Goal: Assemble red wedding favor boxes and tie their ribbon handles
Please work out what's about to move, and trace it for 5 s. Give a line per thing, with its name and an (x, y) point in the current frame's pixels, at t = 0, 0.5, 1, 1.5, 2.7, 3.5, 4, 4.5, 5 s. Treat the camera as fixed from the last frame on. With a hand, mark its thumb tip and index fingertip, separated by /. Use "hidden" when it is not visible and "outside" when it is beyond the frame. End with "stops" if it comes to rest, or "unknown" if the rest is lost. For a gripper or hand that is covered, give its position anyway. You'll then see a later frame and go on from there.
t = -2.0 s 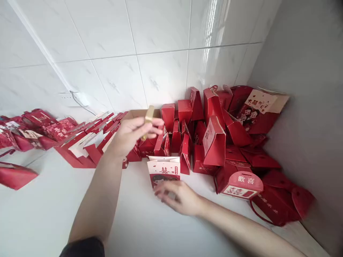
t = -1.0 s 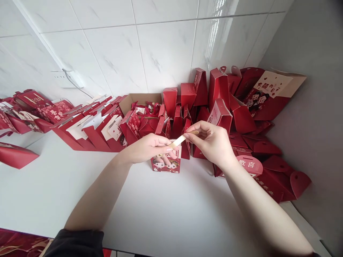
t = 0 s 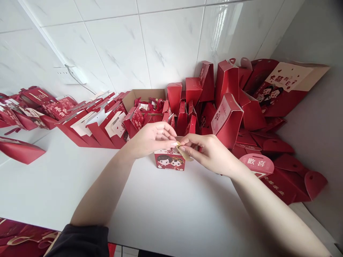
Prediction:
gold ribbon handle strip: (182, 150) (180, 148) (172, 155) (173, 160) (177, 156) (172, 170) (169, 178) (164, 179) (164, 179)
small gold fastener: (178, 144) (181, 140) (179, 140) (179, 145) (180, 155) (184, 150) (187, 146) (187, 136) (183, 132)
left hand: (179, 145)/(177, 140) (182, 145)/(187, 136) (179, 144)/(178, 151) (181, 151)/(179, 155) (177, 154)/(175, 157) (169, 153)/(165, 160) (186, 161)/(182, 165) (184, 140)/(189, 135) (180, 135)/(186, 129)
right hand: (183, 148)/(181, 153) (186, 146)/(182, 149) (186, 144)/(183, 141) (184, 149)/(180, 148) (185, 158)/(183, 157) (187, 153)/(183, 152) (187, 147)/(188, 145) (188, 140)/(190, 138) (185, 138)/(184, 132)

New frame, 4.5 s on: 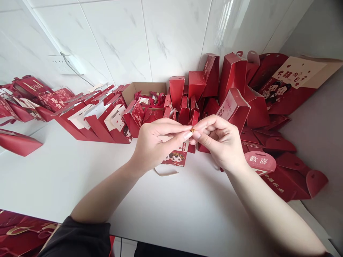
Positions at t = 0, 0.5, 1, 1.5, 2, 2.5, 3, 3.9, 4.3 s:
left hand: (188, 134)/(194, 128) (184, 129)/(191, 123) (193, 135)/(188, 141) (189, 134)/(190, 144) (184, 138)/(184, 144) (189, 136)/(187, 142) (188, 136)/(183, 141) (187, 135)/(182, 142) (184, 136)/(182, 142)
right hand: (193, 134)/(195, 132) (189, 132)/(188, 126) (194, 133)/(193, 132) (194, 135)/(193, 135) (189, 136)/(187, 138) (193, 131)/(190, 133) (195, 136)/(192, 137) stops

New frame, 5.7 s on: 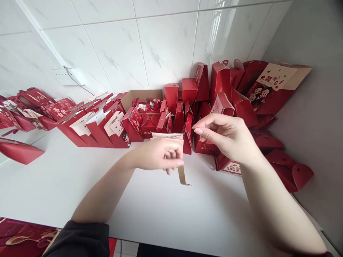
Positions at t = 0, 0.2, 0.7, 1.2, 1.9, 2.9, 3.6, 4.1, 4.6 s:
red favor box with cartoon couple: (169, 140) (169, 140) (169, 140) (168, 154) (169, 155) (175, 157) (177, 157) (169, 170) (167, 177)
gold ribbon handle strip: (182, 173) (173, 141) (181, 131) (190, 121) (176, 133) (182, 127) (184, 124) (177, 138) (175, 144)
left hand: (184, 164)/(179, 164) (169, 131)/(164, 136) (169, 136)/(169, 128) (167, 143)/(172, 140) (168, 144)/(165, 146) (175, 144)/(179, 144) (182, 145)/(179, 144) (171, 161)/(174, 157) unknown
right hand: (197, 132)/(197, 133) (184, 140)/(184, 142) (184, 141)/(184, 142) (191, 130)/(191, 129) (177, 137)/(179, 138) (181, 131)/(185, 130) (184, 130)/(186, 129) (179, 153)/(176, 152) (174, 167)/(172, 168)

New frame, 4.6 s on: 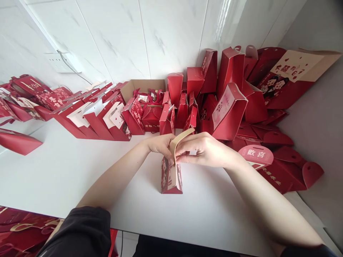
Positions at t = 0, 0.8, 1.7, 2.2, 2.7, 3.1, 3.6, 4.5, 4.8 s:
red favor box with cartoon couple: (171, 173) (181, 157) (181, 153) stops
gold ribbon handle strip: (180, 138) (190, 151) (184, 128) (184, 126) (184, 125) (181, 123) (186, 126) (186, 129) (187, 130)
right hand: (178, 162)/(175, 163) (190, 138)/(188, 141) (189, 132)/(190, 134) (187, 127)/(188, 130) (188, 127)/(187, 129) (197, 121)/(193, 119) (190, 139)/(192, 138) (188, 142)/(189, 134) (189, 139)/(190, 139)

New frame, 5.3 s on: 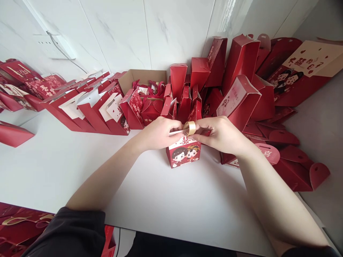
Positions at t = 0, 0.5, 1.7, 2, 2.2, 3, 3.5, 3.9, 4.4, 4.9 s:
red favor box with cartoon couple: (184, 151) (184, 151) (182, 150) (182, 150) (182, 149) (175, 149) (170, 146) (170, 148) (168, 146) (171, 142)
gold ribbon handle strip: (190, 128) (190, 129) (187, 127) (188, 127) (188, 127) (175, 126) (171, 124) (171, 126) (171, 128) (176, 122)
left hand: (181, 135)/(180, 139) (182, 134)/(179, 138) (180, 129)/(172, 137) (181, 131)/(176, 138) (181, 134)/(186, 134) (175, 134)/(176, 136) (173, 135)/(174, 135) (173, 135)/(172, 137) (168, 132)/(165, 136) (169, 127)/(160, 130)
right hand: (193, 137)/(190, 138) (192, 136)/(189, 136) (192, 136)/(191, 136) (193, 136)/(192, 135) (192, 136)/(191, 132) (180, 134)/(181, 135) (176, 138)/(177, 126) (176, 138)/(175, 130) (177, 137)/(177, 136) (179, 131)/(181, 135)

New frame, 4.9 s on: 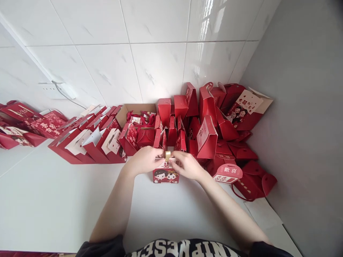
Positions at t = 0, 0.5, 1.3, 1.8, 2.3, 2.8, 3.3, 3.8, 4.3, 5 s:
red favor box with cartoon couple: (166, 172) (168, 169) (168, 179) (172, 212) (176, 203) (174, 175) (173, 172) (175, 174) (176, 176) (176, 167)
gold ribbon handle strip: (168, 155) (169, 155) (167, 164) (169, 198) (178, 191) (179, 148) (172, 153) (172, 159) (174, 159) (181, 143)
left hand: (163, 160)/(157, 164) (166, 159)/(161, 162) (169, 171)/(164, 172) (185, 181)/(183, 174) (176, 193)/(179, 181) (175, 160)/(173, 163) (173, 164)/(176, 159) (175, 166)/(176, 163) (175, 168)/(175, 165) (177, 156)/(176, 157)
right hand: (171, 162)/(173, 164) (174, 161)/(174, 162) (173, 167)/(174, 169) (177, 191)/(169, 194) (178, 193)/(180, 195) (178, 154)/(180, 156) (173, 158)/(176, 162) (181, 164)/(173, 164) (180, 160)/(180, 166) (183, 153)/(182, 155)

